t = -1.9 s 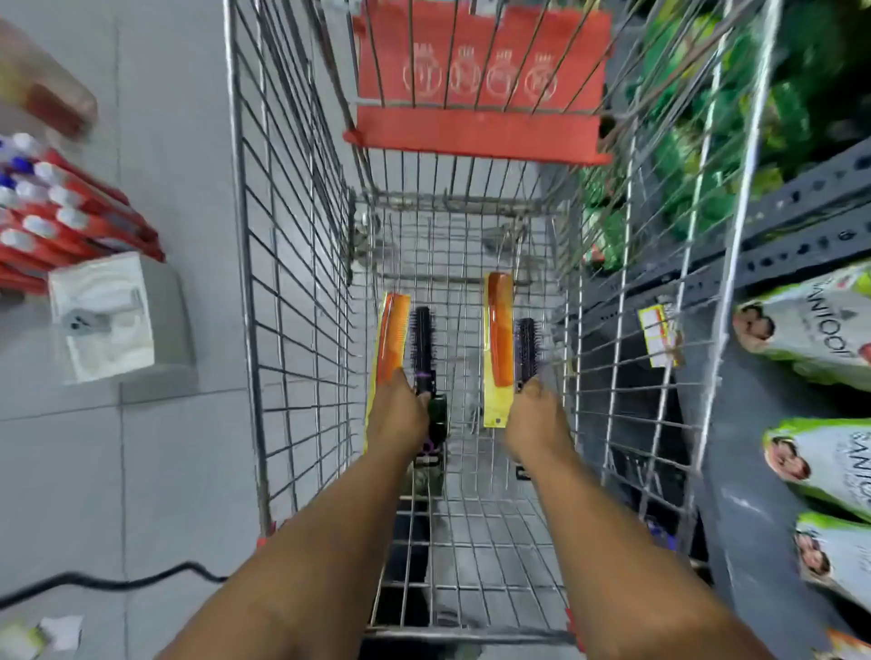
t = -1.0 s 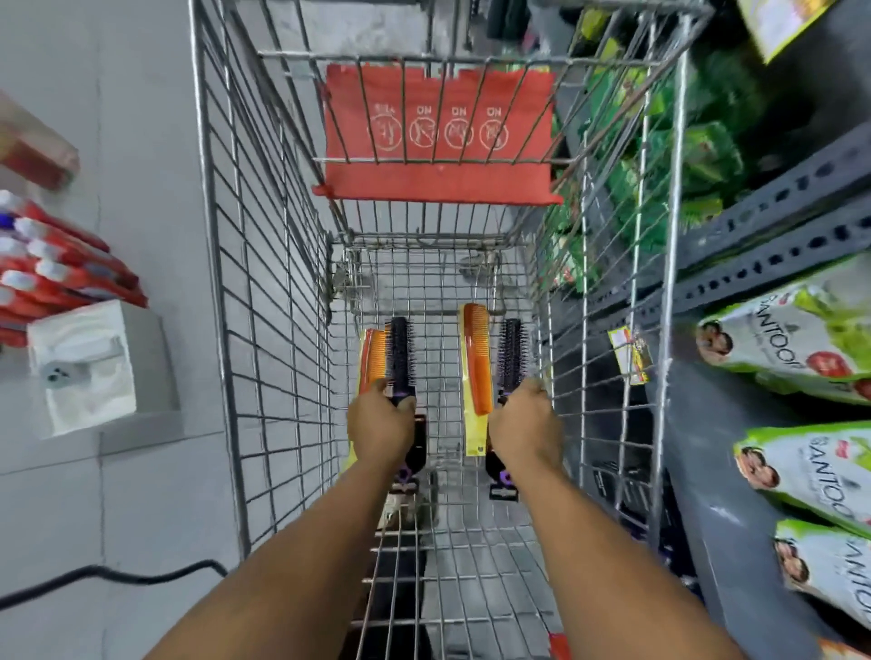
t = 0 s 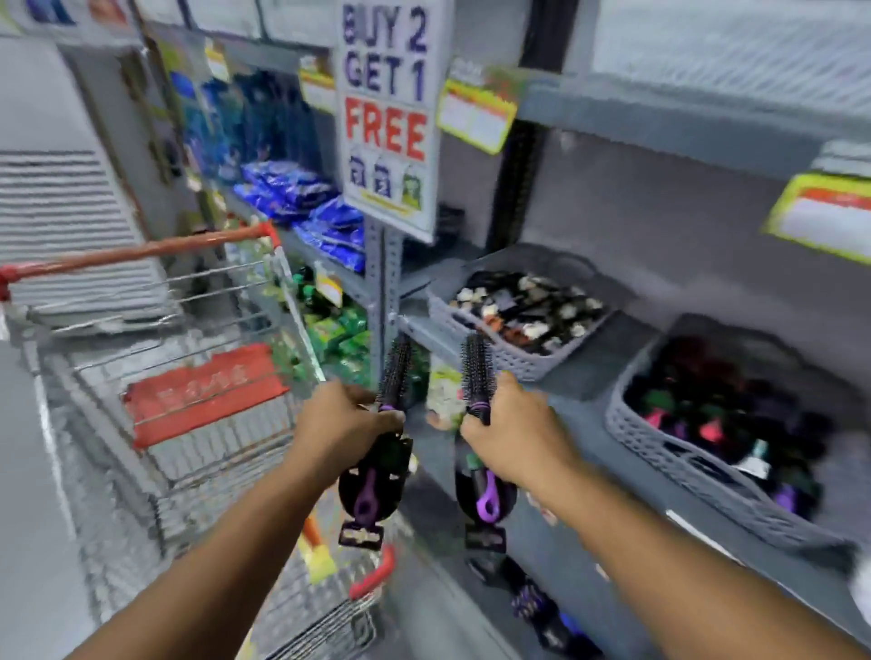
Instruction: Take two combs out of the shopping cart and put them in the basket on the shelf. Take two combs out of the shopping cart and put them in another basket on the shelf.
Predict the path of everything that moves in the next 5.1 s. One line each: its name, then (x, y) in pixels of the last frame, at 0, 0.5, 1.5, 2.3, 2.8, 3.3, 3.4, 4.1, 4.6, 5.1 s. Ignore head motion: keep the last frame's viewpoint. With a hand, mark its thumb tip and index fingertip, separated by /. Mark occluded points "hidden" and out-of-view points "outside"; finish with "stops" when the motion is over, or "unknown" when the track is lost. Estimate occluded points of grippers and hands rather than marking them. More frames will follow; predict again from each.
black and purple round hairbrush: (381, 438) (659, 426) (750, 424) (752, 427) stops
black and purple round hairbrush: (480, 435) (767, 469) (801, 466) (804, 466) (812, 462) (819, 468) stops
left hand: (404, 417)/(381, 416) (674, 407)/(636, 405) (756, 413)/(733, 406) (761, 413)/(739, 414) (749, 406)/(728, 410) (687, 314)/(679, 279) (651, 300)/(640, 263) (274, 380)/(254, 342) (186, 482)/(169, 462) (212, 595)/(212, 590)
right hand: (466, 410)/(495, 397) (752, 431)/(796, 428) (830, 457)/(844, 429) (807, 456)/(846, 426) (820, 463)/(849, 436) (819, 383)/(837, 351) (782, 353)/(796, 328) (386, 343)/(392, 298) (278, 438)/(279, 395) (298, 515)/(303, 498)

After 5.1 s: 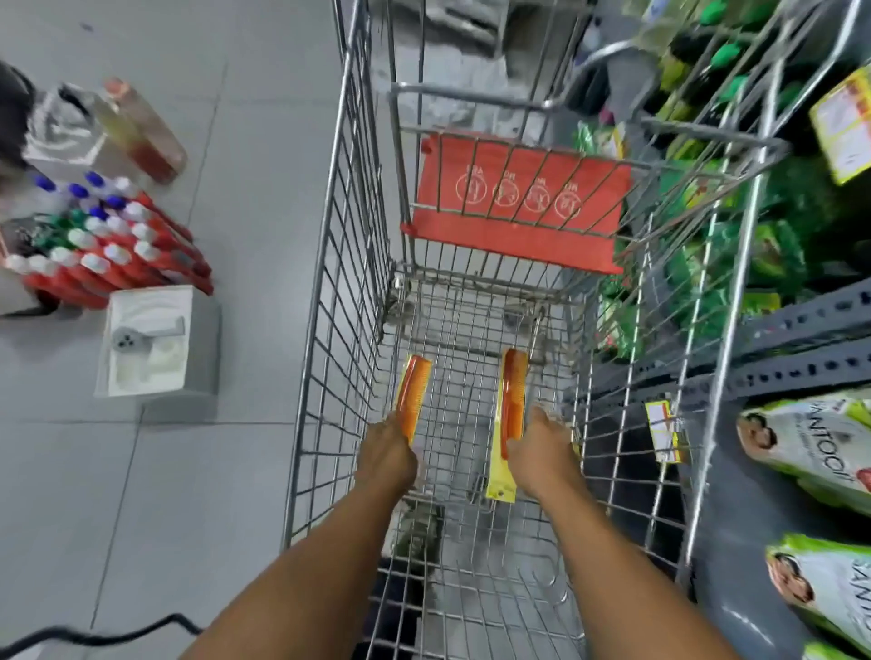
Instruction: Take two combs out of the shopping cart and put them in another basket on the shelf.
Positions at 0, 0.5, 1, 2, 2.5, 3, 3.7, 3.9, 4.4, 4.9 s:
orange comb on yellow card: (407, 415) (407, 415) (405, 428) (465, 421) outside outside hidden hidden hidden hidden
orange comb on yellow card: (509, 423) (509, 423) (510, 421) (587, 498) outside hidden hidden hidden hidden hidden
left hand: (397, 443)/(399, 430) (402, 460)/(377, 424) (411, 453)/(401, 451) (485, 492)/(482, 504) outside unknown
right hand: (517, 440)/(530, 417) (506, 447)/(527, 421) (506, 444)/(520, 440) (596, 534)/(581, 533) outside unknown

